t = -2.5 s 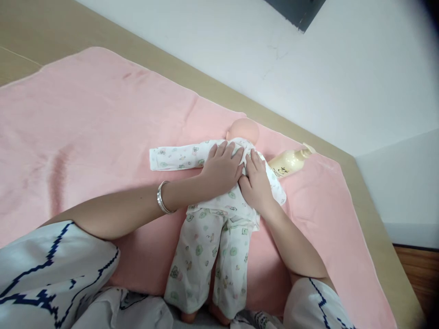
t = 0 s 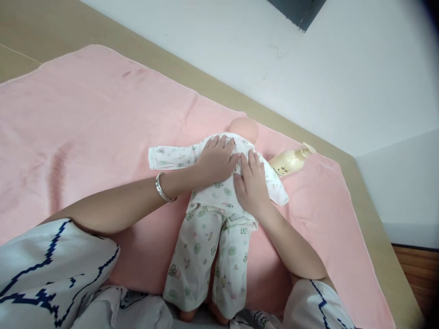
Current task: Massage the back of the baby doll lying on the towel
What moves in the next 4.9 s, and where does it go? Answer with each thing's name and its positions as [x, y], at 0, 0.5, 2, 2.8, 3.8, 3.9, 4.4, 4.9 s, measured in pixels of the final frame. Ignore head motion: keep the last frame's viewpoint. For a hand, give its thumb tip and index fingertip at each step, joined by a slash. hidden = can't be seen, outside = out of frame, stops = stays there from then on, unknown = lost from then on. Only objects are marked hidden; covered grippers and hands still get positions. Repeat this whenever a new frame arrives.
left hand: [237, 156]/[234, 143] [237, 155]/[234, 141] [232, 156]/[229, 143] [234, 167]/[238, 151] [236, 156]/[240, 146] [235, 155]/[241, 145] stops
right hand: [239, 171]/[240, 152] [243, 160]/[244, 145] [241, 167]/[237, 153] [246, 162]/[239, 150] [260, 162]/[261, 139] [254, 164]/[255, 141] [244, 166]/[243, 146] [239, 168]/[238, 151]

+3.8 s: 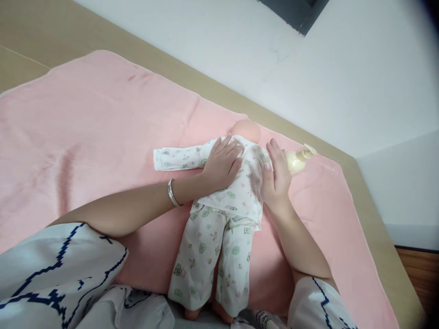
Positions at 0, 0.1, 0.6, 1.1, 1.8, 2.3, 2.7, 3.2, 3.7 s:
left hand: [239, 158]/[243, 148] [238, 157]/[243, 147] [238, 156]/[243, 145] [236, 156]/[242, 148] [293, 131]/[297, 129] [289, 124]/[291, 137] unknown
right hand: [263, 164]/[263, 142] [257, 166]/[258, 144] [247, 168]/[246, 149] [242, 170]/[240, 153] [306, 158]/[309, 140] [306, 159]/[294, 151] [278, 165]/[287, 135] [227, 279]/[229, 217] [239, 252]/[234, 229]

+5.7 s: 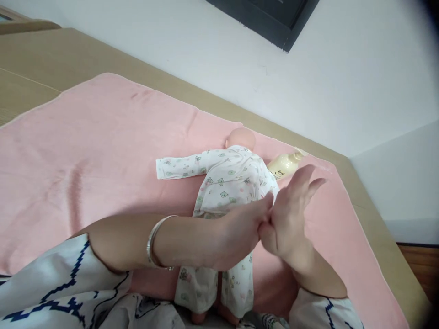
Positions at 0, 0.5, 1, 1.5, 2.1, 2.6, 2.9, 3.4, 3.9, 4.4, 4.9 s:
right hand: [246, 226]/[264, 190] [226, 268]/[213, 244] [218, 270]/[235, 221] [237, 177]/[231, 161] [243, 171]/[242, 156] [243, 170]/[242, 155] [239, 179]/[235, 164] [245, 167]/[249, 155] [245, 169]/[245, 157] [243, 172]/[244, 161] [242, 174]/[248, 168]

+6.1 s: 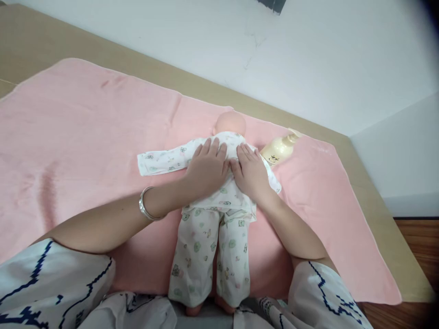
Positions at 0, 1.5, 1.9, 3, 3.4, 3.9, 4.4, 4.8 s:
left hand: [227, 161]/[224, 145] [229, 164]/[230, 149] [226, 158]/[230, 147] [220, 149]/[219, 137] [225, 162]/[224, 147] [227, 163]/[224, 146] unknown
right hand: [232, 160]/[236, 147] [235, 160]/[230, 154] [226, 168]/[231, 151] [230, 169]/[229, 154] [231, 160]/[233, 145] [231, 158]/[235, 143] [228, 167]/[227, 154] [232, 158]/[232, 143]

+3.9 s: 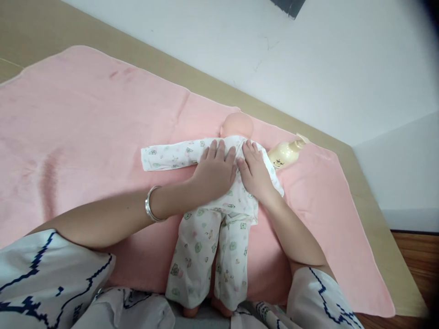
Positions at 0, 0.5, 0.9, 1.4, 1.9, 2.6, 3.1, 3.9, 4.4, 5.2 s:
right hand: [237, 159]/[241, 144] [235, 168]/[233, 155] [238, 159]/[238, 144] [238, 159]/[238, 145] [239, 159]/[237, 146] [239, 161]/[239, 146] [241, 162]/[242, 143] [236, 169]/[230, 159] [237, 218]/[226, 216] [289, 147]/[289, 132]

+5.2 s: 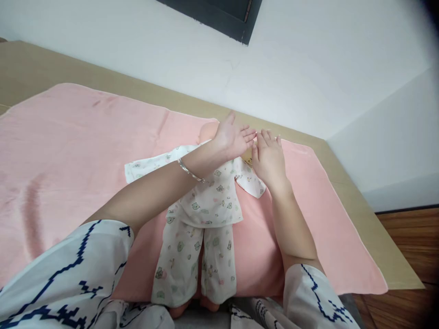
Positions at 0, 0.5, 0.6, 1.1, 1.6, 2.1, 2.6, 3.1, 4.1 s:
left hand: [236, 109]/[258, 123] [214, 130]/[246, 139] [212, 130]/[244, 135] [186, 127]/[223, 130] [204, 150]/[214, 149] [208, 161]/[208, 149] [210, 174]/[214, 159] [210, 168]/[207, 152] [224, 195]/[219, 170]
right hand: [253, 145]/[253, 133] [214, 164]/[219, 133] [194, 172]/[205, 129] [163, 206]/[169, 147] [200, 167]/[202, 143] [209, 165]/[211, 146] [219, 158]/[217, 145] [213, 164]/[212, 149] [220, 161]/[217, 150]

